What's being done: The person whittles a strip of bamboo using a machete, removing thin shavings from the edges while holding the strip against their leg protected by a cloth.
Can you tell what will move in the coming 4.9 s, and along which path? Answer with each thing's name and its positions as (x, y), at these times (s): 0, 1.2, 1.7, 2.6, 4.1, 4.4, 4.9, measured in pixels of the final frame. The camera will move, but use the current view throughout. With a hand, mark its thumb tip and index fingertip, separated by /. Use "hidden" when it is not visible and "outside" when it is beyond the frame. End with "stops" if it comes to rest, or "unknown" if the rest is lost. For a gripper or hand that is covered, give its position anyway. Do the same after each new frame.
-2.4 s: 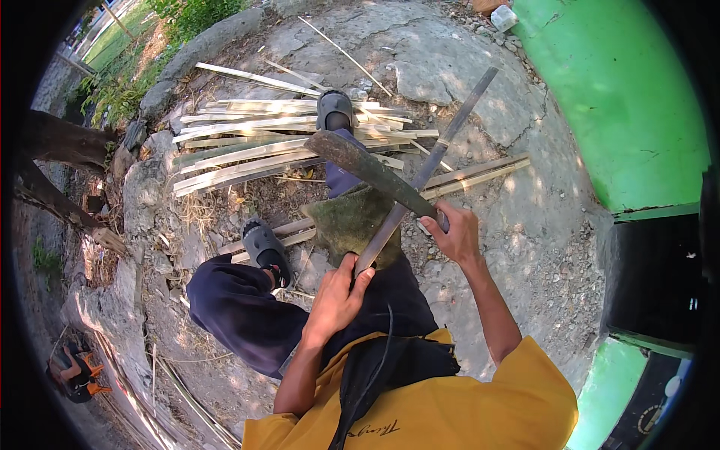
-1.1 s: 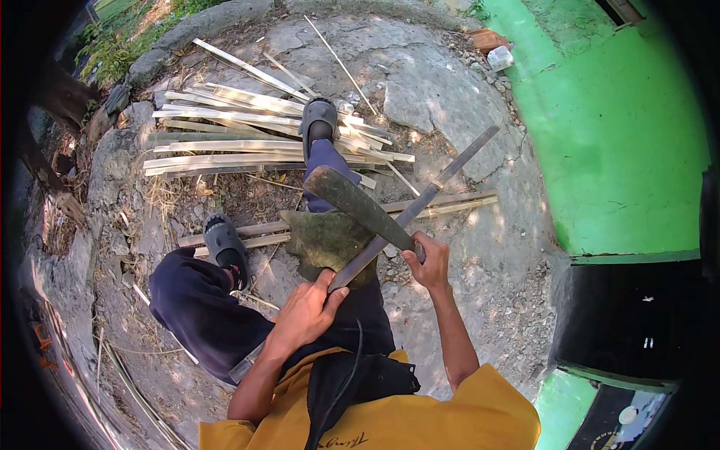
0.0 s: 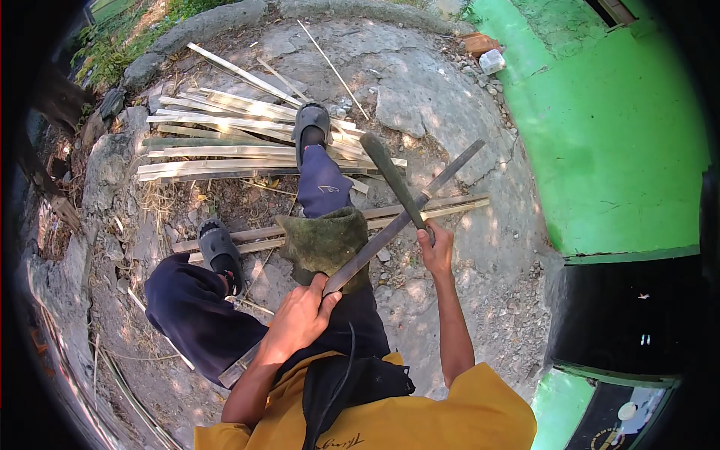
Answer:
machete: (398, 187) (446, 159) (415, 261) (426, 284) (363, 252) (333, 267) (321, 270)
long bamboo strip with dark outer skin: (382, 238) (376, 241) (357, 226) (365, 218) (394, 246) (401, 241) (400, 227)
left hand: (337, 294)/(324, 287) (330, 295)/(315, 288) (311, 286)/(297, 279) (304, 305)/(285, 305) (348, 299)/(345, 293) (356, 299)/(355, 295) (350, 299)/(351, 291)
right hand: (415, 229)/(420, 227) (446, 193)/(437, 208) (398, 274)/(400, 278) (405, 290)/(405, 295) (380, 307)/(392, 298) (373, 311)/(386, 296) (364, 304)/(381, 292)

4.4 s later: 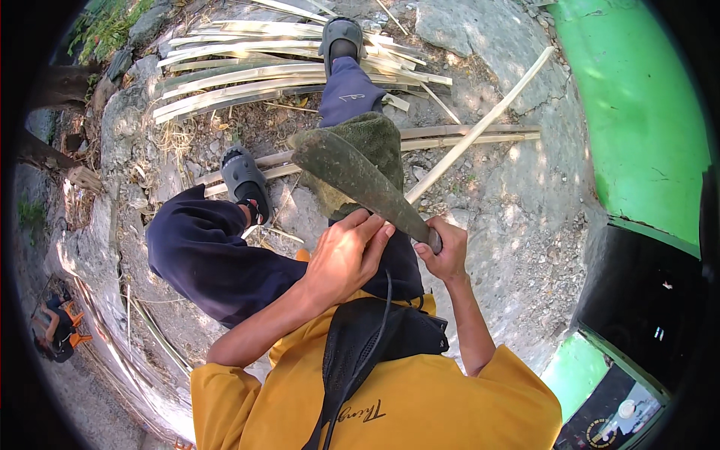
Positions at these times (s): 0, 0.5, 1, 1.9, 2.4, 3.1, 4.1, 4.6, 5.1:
machete: (366, 189) (351, 191) (363, 175) (358, 177) (357, 167) (351, 174) (344, 168) (337, 173) (349, 155)
long bamboo strip with dark outer skin: (448, 161) (447, 144) (448, 142) (448, 137) (447, 127) (448, 111) (439, 120) stops
left hand: (389, 228)/(388, 224) (382, 228)/(385, 218) (384, 225)/(383, 208) (383, 227)/(383, 210) (381, 223)/(383, 207) (381, 218)/(381, 206) stops
right hand: (409, 243)/(426, 226) (399, 234)/(420, 221) (408, 218)/(426, 209) (404, 224)/(417, 212) (405, 212)/(416, 201) (397, 217)/(413, 203) (393, 213)/(410, 200) (390, 215)/(409, 200) (395, 206)/(412, 193)

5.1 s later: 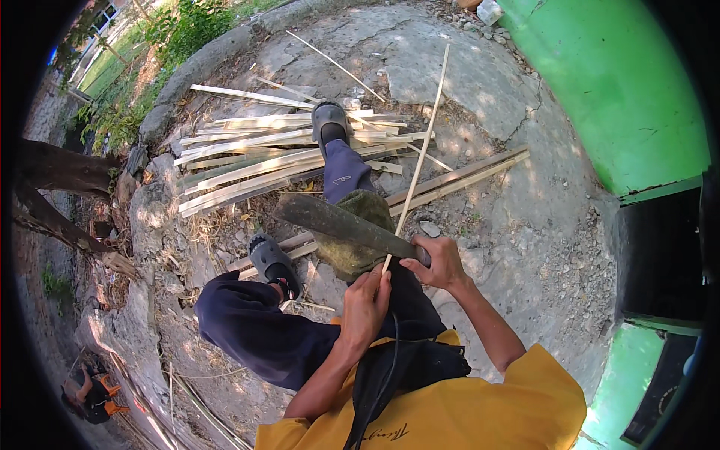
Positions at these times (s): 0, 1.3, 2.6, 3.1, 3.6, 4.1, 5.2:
machete: (353, 228) (362, 203) (368, 190) (370, 185) (381, 172) (418, 92) (463, 129)
long bamboo strip with dark outer skin: (415, 180) (412, 186) (415, 180) (415, 177) (413, 177) (408, 179) (408, 198)
left hand: (387, 274)/(385, 261) (388, 275)/(387, 262) (389, 278)/(387, 266) (388, 276)/(387, 262) (387, 277)/(386, 264) (385, 277)/(385, 266) (367, 255)/(394, 257)
right hand: (399, 262)/(414, 248) (405, 244)/(420, 231) (410, 228)/(424, 218) (411, 224)/(424, 216) (417, 207)/(428, 200) (435, 131)/(440, 143) (414, 205)/(429, 206)

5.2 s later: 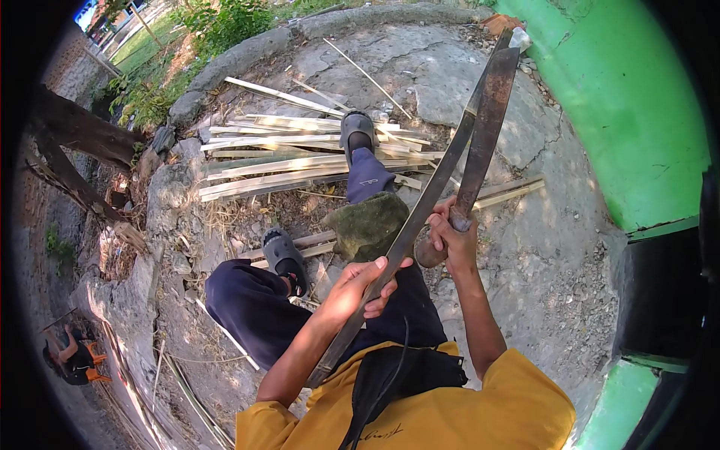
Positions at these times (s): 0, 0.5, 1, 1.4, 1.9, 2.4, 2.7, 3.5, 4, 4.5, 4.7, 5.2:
machete: (481, 146) (493, 152) (471, 149) (405, 181) (364, 252) (382, 204) (363, 234) (366, 221) (369, 218) (366, 231) (368, 224) (378, 202)
long bamboo strip with dark outer skin: (425, 205) (432, 202) (414, 203) (407, 216) (408, 218) (406, 225) (408, 222) (403, 219) (406, 216) (407, 219) stops
left hand: (382, 252)/(406, 259) (378, 263)/(403, 271) (404, 264)/(389, 258) (400, 256)/(385, 260) (394, 265)/(393, 258) (390, 264)/(380, 266) (393, 262)/(383, 263) (390, 257)/(378, 267) (393, 257)/(379, 272) (393, 258)/(381, 268) (393, 258)/(380, 268) (392, 260)/(377, 273)
right hand: (430, 212)/(444, 215) (428, 219)/(448, 217) (417, 225)/(436, 225) (427, 245)/(439, 245) (416, 277)/(434, 261) (423, 242)/(437, 236) (415, 259)/(428, 249) (409, 253)/(423, 243) (419, 246)/(428, 237) (417, 253)/(429, 241) (418, 248)/(429, 237) (419, 236)/(429, 230)

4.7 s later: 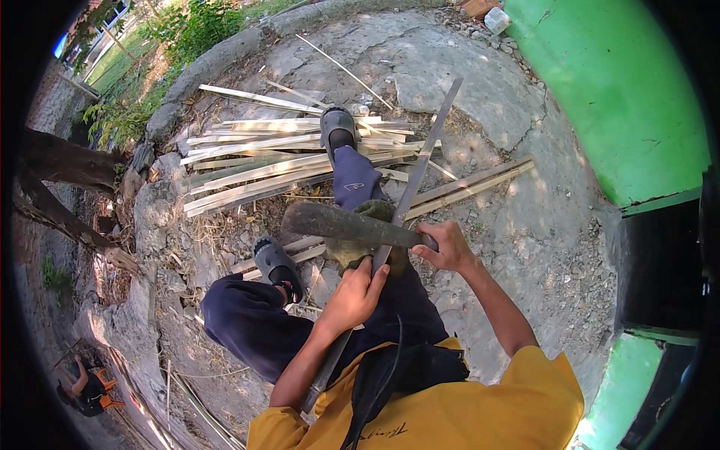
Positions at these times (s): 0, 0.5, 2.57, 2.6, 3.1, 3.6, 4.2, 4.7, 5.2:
machete: (358, 227) (366, 203) (379, 179) (378, 178) (383, 170) (385, 167) (400, 145) (462, 150) (466, 167)
long bamboo strip with dark outer skin: (397, 219) (394, 224) (390, 224) (390, 224) (389, 226) (389, 227) (390, 224) (396, 235) (406, 243)
left hand: (387, 263)/(374, 273) (385, 264)/(371, 278) (382, 267)/(369, 279) (382, 267)/(369, 279) (381, 266)/(367, 280) (381, 266)/(366, 278) (382, 269)/(365, 280) (371, 294)/(354, 292) (369, 307)/(356, 299)
right hand: (411, 248)/(422, 234) (412, 236)/(421, 227) (420, 211)/(430, 209) (420, 214)/(429, 211) (424, 207)/(430, 205) (425, 206)/(430, 200) (431, 180)/(436, 182) (435, 200)/(442, 209) (429, 212)/(439, 221)

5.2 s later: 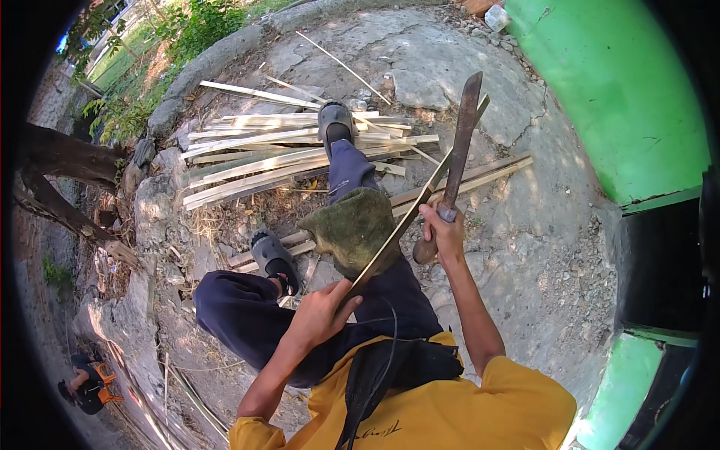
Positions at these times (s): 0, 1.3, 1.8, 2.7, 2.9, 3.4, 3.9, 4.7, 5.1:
machete: (459, 157) (446, 160) (441, 170) (393, 202) (387, 209) (369, 226) (365, 210) (360, 213) (354, 220)
long bamboo strip with dark outer skin: (398, 233) (413, 228) (409, 228) (405, 218) (405, 214) (404, 211) (406, 209) stops
left hand: (360, 297)/(347, 289) (399, 258)/(395, 246) (397, 254)/(392, 246) (393, 254)/(388, 235) (390, 245)/(388, 231) (389, 244)/(382, 242) (392, 245)/(379, 250) stops
right hand: (422, 203)/(432, 212) (438, 212)/(430, 218) (442, 227)/(436, 229) (435, 248)/(450, 236) (432, 253)/(447, 237) (416, 258)/(437, 240) (415, 245)/(436, 233) (411, 243)/(433, 225) (408, 249)/(430, 232)

